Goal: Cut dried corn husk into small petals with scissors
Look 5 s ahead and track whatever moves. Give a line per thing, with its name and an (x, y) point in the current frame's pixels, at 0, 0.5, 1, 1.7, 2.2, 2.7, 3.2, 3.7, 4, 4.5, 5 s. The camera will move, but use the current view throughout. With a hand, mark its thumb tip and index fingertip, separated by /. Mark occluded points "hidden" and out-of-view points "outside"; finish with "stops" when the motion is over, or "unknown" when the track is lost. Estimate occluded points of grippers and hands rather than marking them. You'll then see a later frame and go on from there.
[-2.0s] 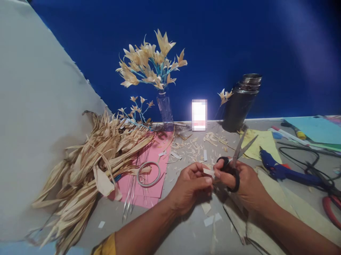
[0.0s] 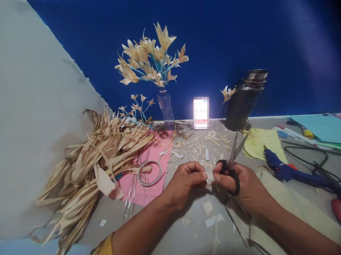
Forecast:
black-handled scissors: (231, 164) (210, 186) (211, 188) (213, 180) (228, 170) (229, 167) (226, 166) (231, 167) (227, 169) (245, 152) hidden
small pale piece of corn husk: (209, 176) (196, 167) (196, 169) (196, 170) (213, 180) (210, 181) (213, 178) (214, 182) (215, 184) (211, 172) (205, 152)
left hand: (210, 177)/(203, 177) (195, 168)/(191, 167) (194, 169)/(191, 169) (195, 170)/(192, 170) (215, 178)/(209, 179) (208, 176)/(212, 182) (214, 179)/(208, 181) (214, 183)/(210, 187) (216, 183)/(209, 187) (212, 171)/(206, 175) (208, 153)/(202, 156)
right hand: (211, 176)/(215, 174) (202, 202)/(216, 210) (206, 205)/(217, 215) (204, 196)/(216, 202) (209, 183)/(215, 177) (212, 186)/(218, 179) (212, 183)/(217, 177) (212, 187)/(218, 181) (213, 190)/(218, 181) (231, 157)/(231, 158) unknown

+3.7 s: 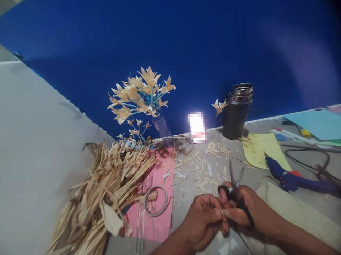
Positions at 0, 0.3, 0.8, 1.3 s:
black-handled scissors: (235, 192) (233, 194) (246, 177) hidden
small pale piece of corn husk: (222, 211) (223, 213) (217, 199) (208, 177)
left hand: (222, 214)/(219, 214) (224, 213)/(218, 214) (218, 198)/(213, 201) (211, 179)/(206, 179)
right hand: (220, 218)/(226, 208) (222, 222)/(225, 208) (234, 187)/(234, 183) unknown

